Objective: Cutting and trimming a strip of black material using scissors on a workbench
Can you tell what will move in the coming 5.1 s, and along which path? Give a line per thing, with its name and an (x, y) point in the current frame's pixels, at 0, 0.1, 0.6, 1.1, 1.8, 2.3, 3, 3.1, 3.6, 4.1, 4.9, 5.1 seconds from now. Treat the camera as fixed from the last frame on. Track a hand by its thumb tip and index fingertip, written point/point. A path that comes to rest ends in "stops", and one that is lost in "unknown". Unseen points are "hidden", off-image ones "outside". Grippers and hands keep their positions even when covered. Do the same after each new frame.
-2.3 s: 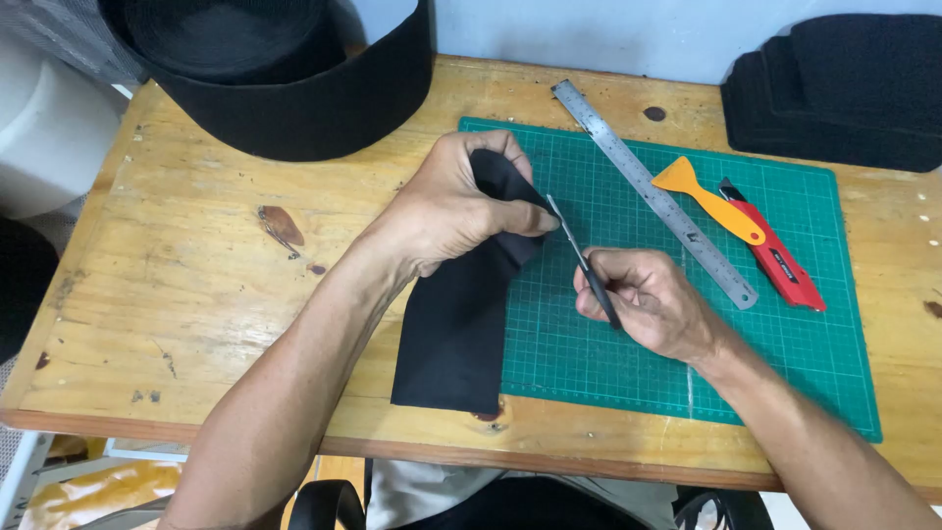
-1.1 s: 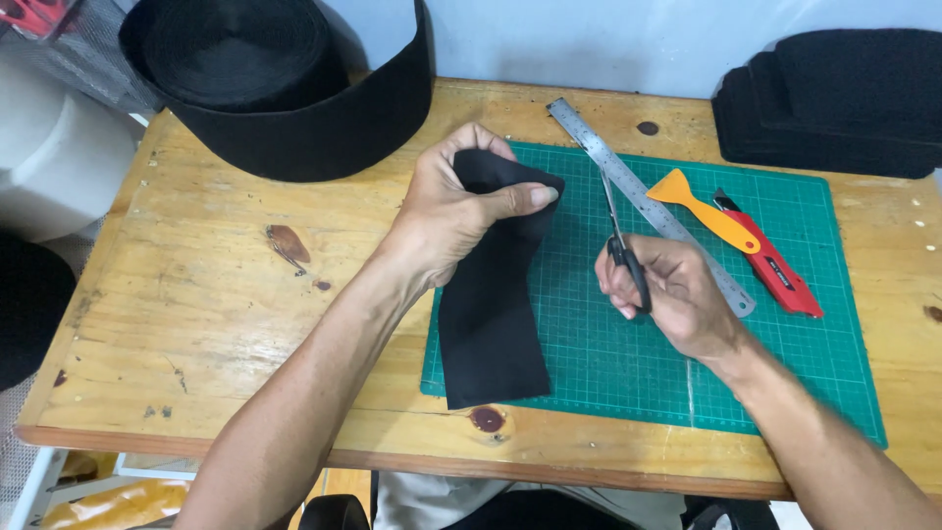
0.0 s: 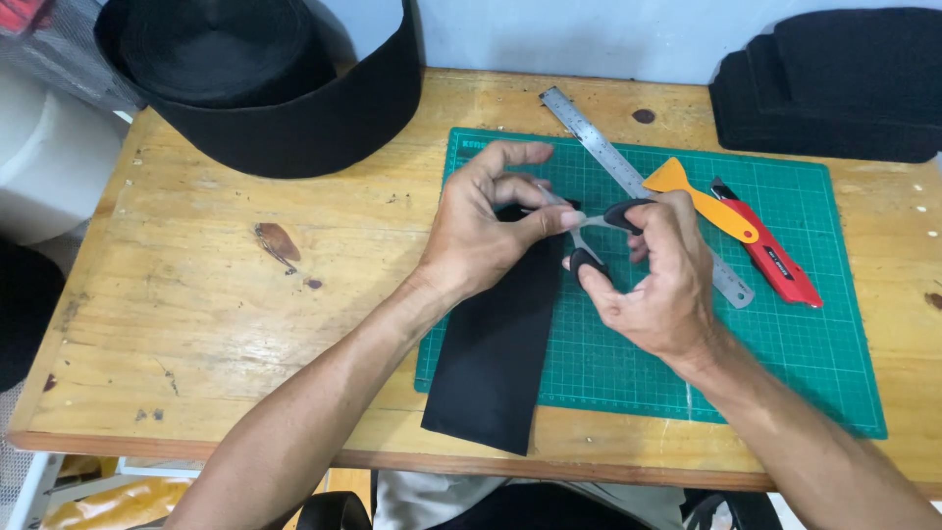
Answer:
black fabric strip: (500, 327) (501, 328) (502, 319) (506, 330) (466, 298) (471, 302) (481, 314) (480, 315) stops
black-handled scissors: (587, 230) (588, 228) (639, 206) (634, 193) (757, 158) (738, 162) (725, 153) (700, 159) (644, 178) (642, 180) (651, 157) (639, 158)
orange plastic scraper: (704, 203) (704, 203) (704, 203) (704, 203) (704, 203) (704, 203) (704, 203) (704, 203) (642, 181) (642, 181) (673, 193) hidden
left hand: (582, 219)/(558, 154) (577, 217)/(554, 165) (528, 160)/(491, 137) (566, 256)/(572, 214) (530, 207)/(522, 200) (545, 203)/(529, 205) (558, 217)/(551, 215) (559, 220)/(550, 218) (554, 228)/(548, 221) (552, 229)/(547, 224) (557, 228)/(543, 208) (558, 228)/(550, 226)
right hand: (585, 254)/(622, 215) (587, 255)/(624, 220) (605, 235)/(648, 206) (605, 227)/(644, 191) (726, 178)/(715, 166) (710, 181)/(684, 201) (689, 186)/(740, 161) (694, 196)/(727, 160) (648, 214)/(667, 159) (649, 216)/(662, 159) (646, 190)/(681, 143) (639, 196)/(668, 144)

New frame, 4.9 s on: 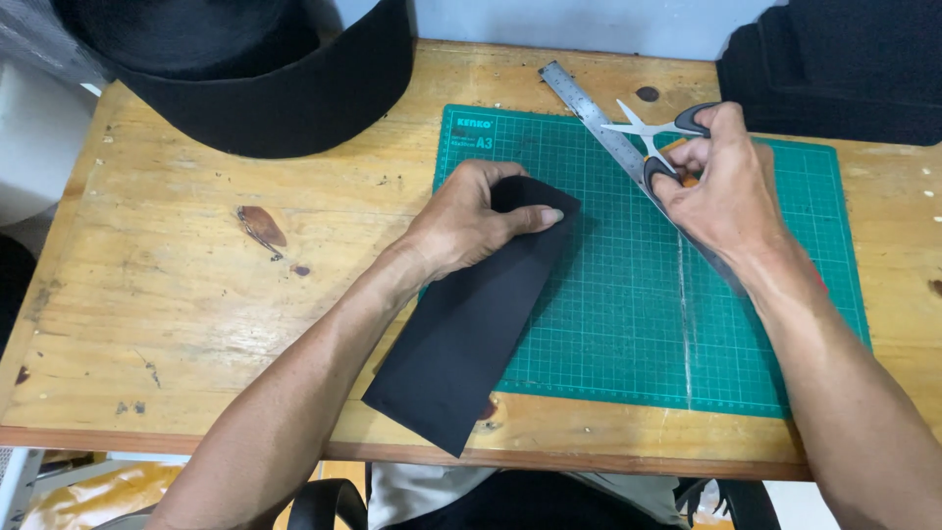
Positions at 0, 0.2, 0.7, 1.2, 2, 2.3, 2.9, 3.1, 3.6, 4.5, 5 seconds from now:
black fabric strip: (474, 311) (474, 311) (473, 310) (478, 309) (491, 297) (490, 277) (485, 280) (504, 290) (494, 281) (493, 299) (491, 296)
black-handled scissors: (656, 137) (644, 138) (647, 137) (681, 118) (681, 139) (645, 168) (597, 215) (596, 211) (594, 213) (584, 222) (579, 216)
orange plastic scraper: (686, 177) hidden hidden hidden (703, 189) stops
left hand: (558, 213)/(543, 191) (560, 212)/(551, 211) (562, 212)/(551, 212) (562, 208)/(554, 204) (563, 189)/(536, 196) (552, 169)/(534, 168) (555, 157)/(546, 152) (554, 160)/(542, 157) (551, 166)/(520, 152) stops
right hand: (650, 173)/(689, 123) (643, 179)/(676, 123) (646, 178)/(676, 123) (661, 156)/(707, 123) (647, 175)/(665, 156) (642, 185)/(616, 219) (599, 234)/(578, 263) (596, 229)/(570, 254) (591, 235)/(572, 256) (576, 247)/(560, 261) (567, 242)/(563, 268)

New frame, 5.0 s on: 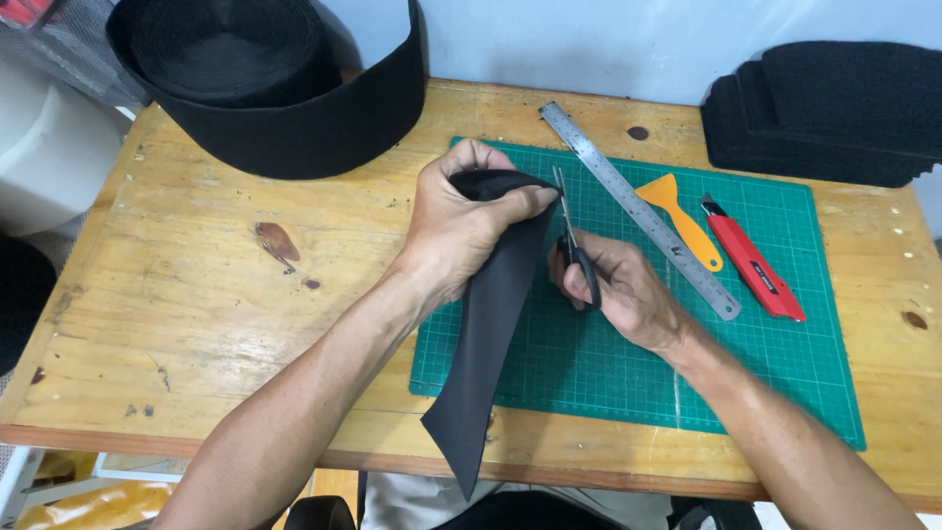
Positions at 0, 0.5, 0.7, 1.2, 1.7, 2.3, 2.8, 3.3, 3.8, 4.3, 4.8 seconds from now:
black fabric strip: (490, 311) (490, 311) (490, 311) (488, 310) (486, 311) (485, 311) (480, 309) (471, 308) (467, 309) (460, 310) (457, 311)
black-handled scissors: (573, 240) (573, 242) (573, 242) (573, 242) (575, 247) (578, 248) (577, 252) (576, 256) stops
left hand: (550, 196)/(525, 177) (550, 195)/(525, 177) (552, 196)/(526, 177) (547, 195)/(523, 176) (544, 199)/(523, 178) (545, 202)/(524, 180) (545, 206)/(522, 183) (539, 211)/(519, 183) stops
right hand: (561, 263)/(558, 287) (566, 266)/(562, 295) (562, 268)/(563, 295) (562, 268)/(565, 300) (563, 270)/(567, 303) (565, 275)/(571, 307) (561, 280)/(575, 314) (567, 279)/(584, 316) (575, 285)/(582, 316) (569, 287)/(582, 315) (566, 291)/(585, 318)

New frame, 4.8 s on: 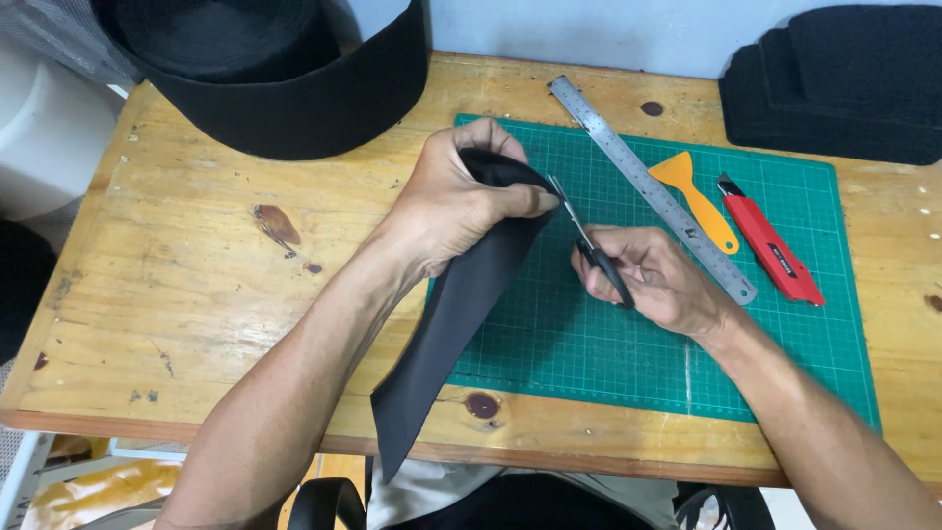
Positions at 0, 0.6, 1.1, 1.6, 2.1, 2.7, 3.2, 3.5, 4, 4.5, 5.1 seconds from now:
black fabric strip: (462, 296) (461, 296) (461, 295) (464, 291) (485, 333) (471, 318) (466, 296) (485, 311) (507, 337) (515, 303) (525, 331)
black-handled scissors: (586, 243) (586, 243) (586, 244) (598, 234) (617, 199) (623, 197) (641, 180) (628, 189) (641, 177) (685, 164) (647, 177)
left hand: (545, 198)/(530, 169) (545, 200)/(530, 169) (545, 201)/(529, 171) (540, 192)/(525, 163) (572, 232)/(562, 205) (605, 211)/(603, 177) (572, 170)/(579, 135) (594, 205)/(595, 167) (594, 226)/(597, 202) (572, 168)/(559, 148) (594, 217)/(589, 184)
right hand: (576, 275)/(595, 303) (576, 276)/(594, 303) (577, 274)/(596, 303) (583, 263)/(598, 289) (587, 238)/(622, 196) (610, 235)/(673, 186) (632, 217)/(689, 177) (624, 228)/(664, 187) (602, 216)/(647, 182) (639, 198)/(665, 176) (613, 211)/(653, 179)

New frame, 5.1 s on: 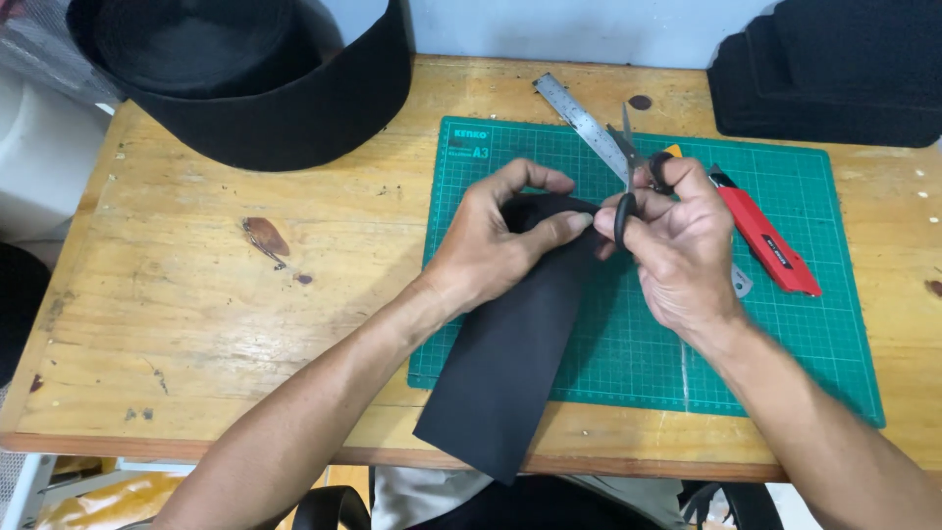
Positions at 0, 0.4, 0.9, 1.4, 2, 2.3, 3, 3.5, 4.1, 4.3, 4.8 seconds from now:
black fabric strip: (515, 336) (521, 283) (522, 272) (525, 282) (511, 346) (510, 342) (447, 174) (377, 146) (375, 147) (377, 146) (442, 175)
black-handled scissors: (633, 175) (693, 148) (711, 138) (706, 146) (613, 192) (634, 176) (619, 183) (596, 217) (578, 231) (579, 231) (630, 178)
left hand: (579, 218)/(573, 185) (554, 173)/(545, 175) (535, 159)/(529, 154) (549, 175)/(536, 177) (597, 271)/(564, 269) (563, 180)/(588, 226) (587, 218)/(564, 186) (537, 175)/(492, 189) (545, 173)/(507, 150) (545, 177)/(508, 149) (563, 189)/(553, 171)
right hand: (600, 211)/(639, 176) (647, 177)/(681, 155) (664, 171)/(696, 151) (660, 178)/(694, 150) (597, 238)/(625, 186) (616, 216)/(632, 182) (587, 216)/(624, 185) (576, 243)/(584, 261) (561, 252)/(579, 276) (564, 251)/(580, 274) (598, 212)/(635, 175)

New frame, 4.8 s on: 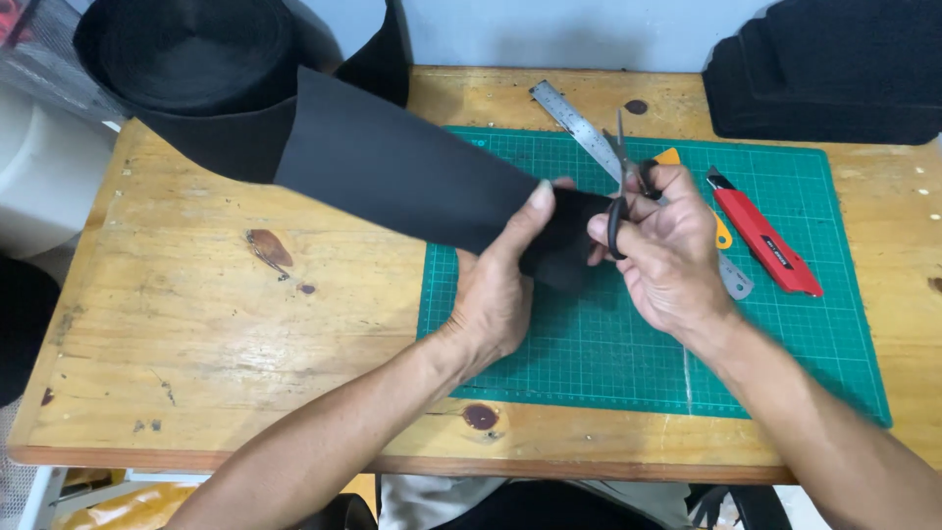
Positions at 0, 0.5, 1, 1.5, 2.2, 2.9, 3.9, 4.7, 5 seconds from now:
black fabric strip: (439, 184) (482, 191) (498, 201) (486, 202) (435, 147) (444, 141) (447, 140) (449, 143) (453, 151)
black-handled scissors: (624, 183) (656, 163) (642, 171) (642, 178) (606, 227) (591, 234) (588, 234) (586, 239) (579, 236)
left hand: (558, 196)/(548, 178) (575, 208)/(519, 199) (581, 218)/(544, 218) (579, 219)/(547, 216) (522, 165)/(476, 170) (534, 170)/(488, 161) (534, 177)/(488, 165) (548, 175)/(494, 168) (554, 182)/(502, 177)
right hand: (594, 217)/(630, 180) (621, 207)/(663, 168) (608, 206)/(651, 167) (602, 208)/(651, 173) (593, 256)/(605, 267) (577, 257)/(597, 271) (572, 258)/(598, 275) (565, 264)/(589, 284) (563, 262)/(584, 285)

